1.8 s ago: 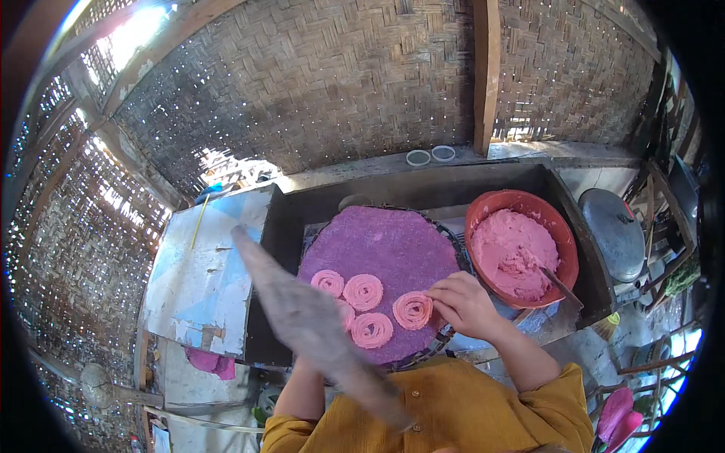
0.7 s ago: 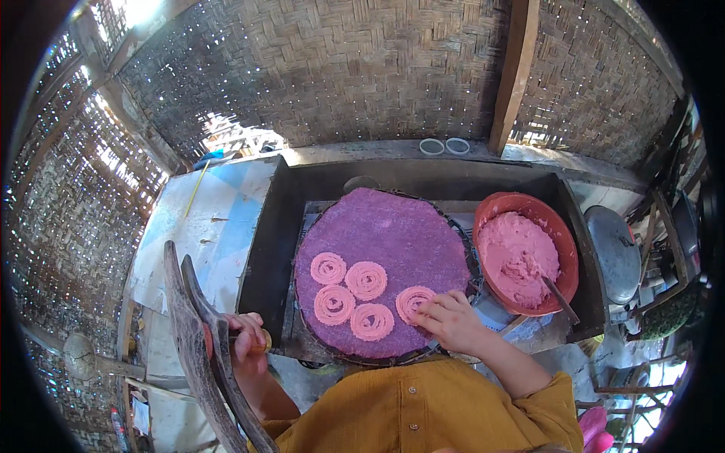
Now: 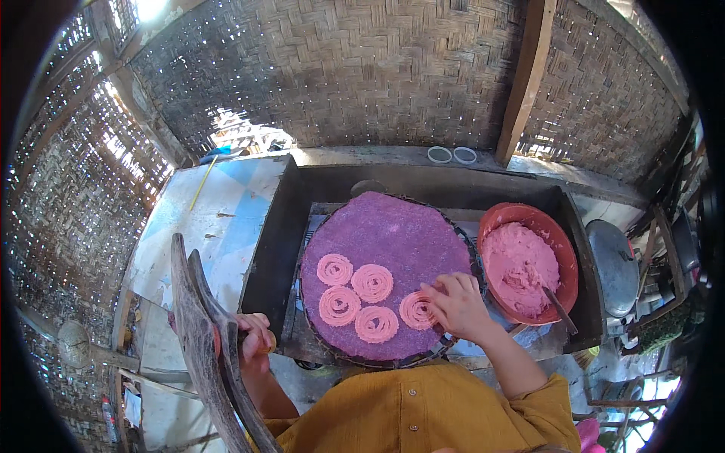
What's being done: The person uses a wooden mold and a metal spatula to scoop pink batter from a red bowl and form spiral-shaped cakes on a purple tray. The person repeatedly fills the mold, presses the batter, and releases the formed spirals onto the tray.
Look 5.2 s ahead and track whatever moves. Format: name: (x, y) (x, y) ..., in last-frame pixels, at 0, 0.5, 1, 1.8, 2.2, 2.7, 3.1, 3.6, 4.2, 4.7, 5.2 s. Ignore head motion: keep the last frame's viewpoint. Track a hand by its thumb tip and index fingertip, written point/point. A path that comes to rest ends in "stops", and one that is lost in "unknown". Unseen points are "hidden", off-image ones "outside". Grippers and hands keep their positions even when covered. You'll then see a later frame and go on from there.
wooden press handle with white plunger: (199, 343) (346, 283) (483, 333) (562, 273) (488, 293) (454, 324) (474, 321) (497, 319) (489, 300) stops
wooden mold with brass tube: (229, 335) (328, 307) (449, 301) (454, 281) (372, 268) (347, 290) (412, 277) (518, 294) (511, 267) (512, 281) (512, 269)
metal spatula with wooden handle: (557, 307) (557, 307) hidden hidden (549, 297) (528, 295) (564, 300) (597, 304) (585, 305) (596, 303) (618, 305)
left hand: (256, 338)/(243, 324) (352, 309)/(336, 295) (425, 314)/(422, 299) (468, 276)/(497, 244) (417, 295)/(409, 244) (384, 322)/(383, 275) (425, 271)/(444, 267) (516, 315)/(525, 276) (509, 286)/(510, 261) (510, 295)/(512, 267) (510, 288)/(511, 261)
right hand: (431, 311)/(425, 292) (428, 300)/(425, 255) (460, 339)/(467, 293) (602, 288)/(617, 262) (549, 304)/(549, 304) (526, 299)/(530, 299) (558, 305)/(556, 301) (603, 313)/(594, 300) (589, 310)/(587, 295) (599, 310)/(607, 297) (572, 307)/(563, 297)

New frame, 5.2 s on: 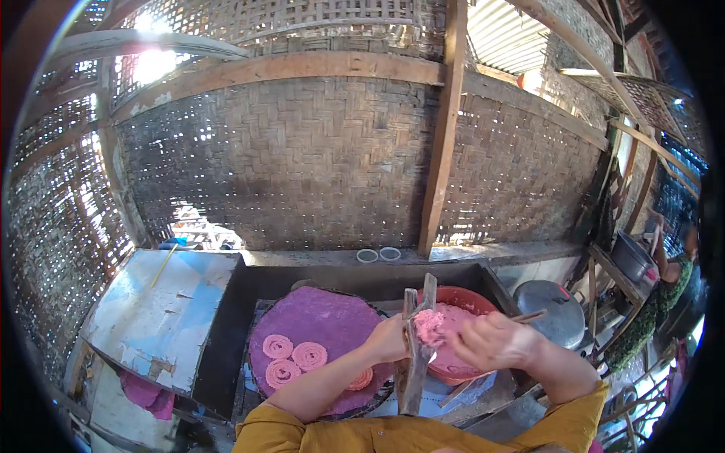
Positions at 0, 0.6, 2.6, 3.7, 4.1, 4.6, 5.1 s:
wooden press handle with white plunger: (409, 357) (391, 305) (403, 309) (157, 362) (165, 363) (294, 340) (415, 327)
wooden mold with brass tube: (425, 331) (409, 314) (339, 336) (195, 360) (205, 370) (267, 346) (363, 382)
metal spatula with wooden handle: (510, 323) (472, 343) hidden (462, 380) stops
round purple tray: (318, 348) (318, 348) (318, 348) (325, 357) (333, 352) stops
left hand: (426, 345)/(424, 325) (420, 313)/(412, 298) (347, 342)/(339, 319) (181, 355)/(180, 325) (185, 359)/(192, 328) (293, 355)/(278, 330) (329, 340)/(352, 221)
right hand: (473, 339)/(459, 332) (466, 349)/(474, 335) (395, 365)/(419, 303) (411, 381)/(411, 366) (387, 411)/(396, 402) (356, 395)/(321, 384) (433, 357)/(383, 373)

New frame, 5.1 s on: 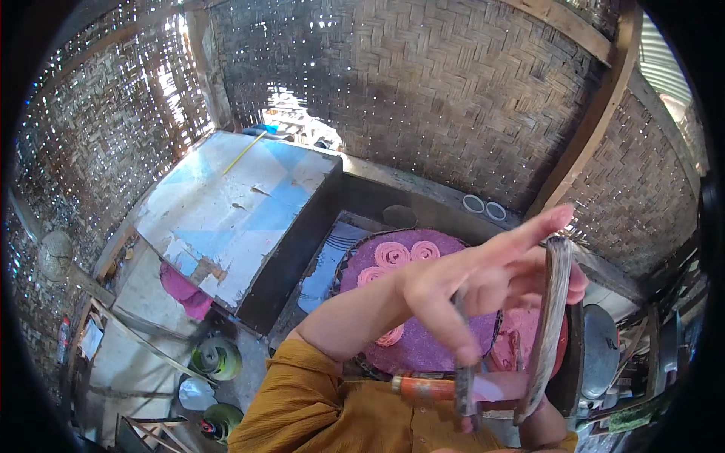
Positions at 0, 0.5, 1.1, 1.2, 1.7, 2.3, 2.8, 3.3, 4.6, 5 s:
wooden press handle with white plunger: (546, 345) (479, 284) (476, 290) (478, 297) (486, 296) (481, 304) (480, 293) (467, 286) (476, 325) (464, 323)
wooden mold with brass tube: (462, 383) (451, 303) (445, 305) (449, 311) (451, 304) (448, 310) (442, 268) (428, 254) (438, 344) (438, 338)
left hand: (476, 349)/(551, 192) (406, 192)/(444, 189) (388, 190)/(432, 177) (388, 194)/(436, 180) (385, 187)/(438, 168) (374, 192)/(430, 174) (441, 222)/(467, 230) (448, 270)/(444, 272) (370, 199)/(447, 199) (389, 228)/(430, 227)
right hand: (528, 371)/(466, 360) (506, 318)/(473, 323) (503, 335)/(481, 333) (509, 342)/(486, 340) (520, 347)/(496, 330) (514, 359)/(496, 343) (502, 350)/(495, 316) (487, 338)/(483, 307) (504, 373)/(466, 361) (491, 354)/(464, 364)

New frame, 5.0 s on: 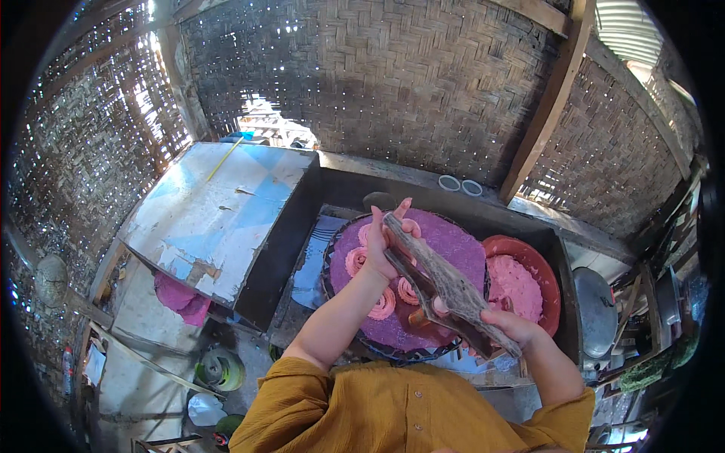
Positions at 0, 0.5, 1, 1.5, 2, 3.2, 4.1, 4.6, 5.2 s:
wooden press handle with white plunger: (453, 288) (454, 294) (469, 300) (453, 304) (465, 286) (452, 270) (477, 280) (474, 273) (492, 268)
wooden mold with brass tube: (431, 306) (430, 313) (431, 300) (417, 303) (421, 264) (420, 252) (452, 295) (457, 287) (469, 281)
left hand: (370, 207)/(408, 202) (358, 204)/(400, 196) (361, 200)/(405, 191) (345, 199)/(393, 194) (376, 184)/(421, 184) (399, 311)/(393, 311) (400, 181)/(448, 183) (415, 197)/(445, 194) (415, 180)/(452, 181)
right hand: (484, 313)/(461, 330) (493, 330)/(479, 345) (509, 340)/(498, 344) (497, 351)/(492, 356) (496, 333)/(494, 337) (478, 316)/(469, 321) (511, 317)/(486, 333) (498, 295)/(487, 319) (516, 297)/(510, 317)

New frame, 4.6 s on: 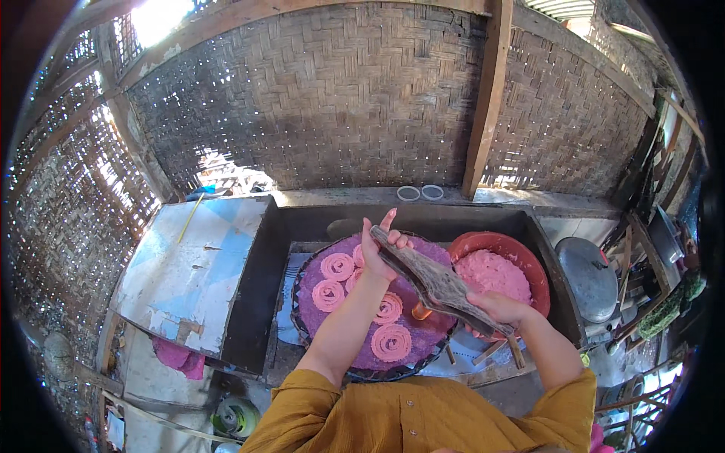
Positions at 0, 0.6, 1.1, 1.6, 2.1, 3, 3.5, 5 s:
wooden press handle with white plunger: (439, 281) (452, 275) (457, 273) (466, 290) (443, 269) (479, 301) (480, 293) (500, 283)
wooden mold with brass tube: (425, 299) (431, 293) (432, 288) (443, 309) (421, 283) (455, 315) (456, 305) (478, 293)
left hand: (366, 221)/(394, 211) (357, 206)/(390, 199) (354, 193)/(390, 188) (367, 204)/(405, 206) (348, 182)/(385, 184) (405, 202)/(442, 211) (455, 273)/(463, 297) (421, 314)/(430, 298)
right hand: (469, 297)/(466, 322) (485, 298)/(486, 316) (490, 298)/(493, 311) (502, 314)/(503, 329) (474, 301)/(481, 306) (508, 337)/(505, 347) (507, 327)/(504, 340) (521, 322)/(510, 333)

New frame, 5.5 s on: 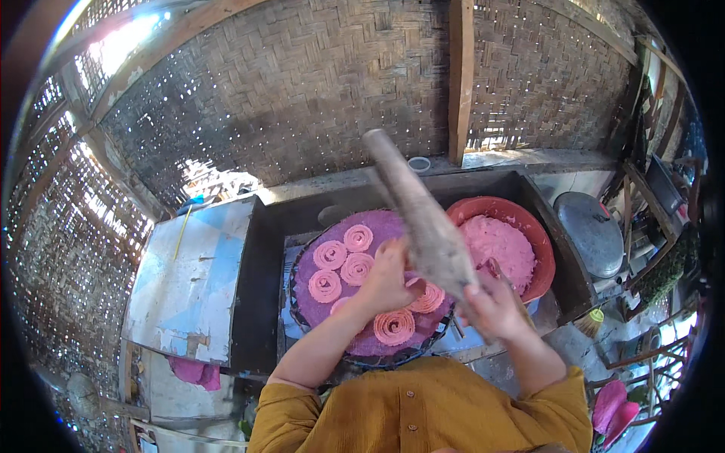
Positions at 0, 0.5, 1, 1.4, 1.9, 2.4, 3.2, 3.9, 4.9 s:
wooden press handle with white plunger: (435, 238) (229, 364) (203, 379) (202, 374) (203, 369) (209, 361) (213, 368) (197, 380) (206, 368)
wooden mold with brass tube: (397, 215) (258, 357) (225, 366) (225, 364) (226, 359) (236, 352) (239, 363) (220, 376) (229, 367)
left hand: (409, 267)/(410, 238) (249, 337)/(244, 325) (228, 353)/(214, 346) (232, 348)/(214, 338) (234, 344)/(218, 336) (236, 353)/(213, 323) (248, 370)/(224, 329) (230, 380)/(206, 346) (233, 363)/(216, 330)
right hand: (466, 289)/(456, 299) (407, 327)/(409, 322) (406, 328)/(407, 326) (409, 330)/(405, 326) (419, 318)/(416, 314) (466, 272)/(466, 272) (448, 345)/(450, 347) (379, 290)/(367, 286) (376, 291)/(365, 282)

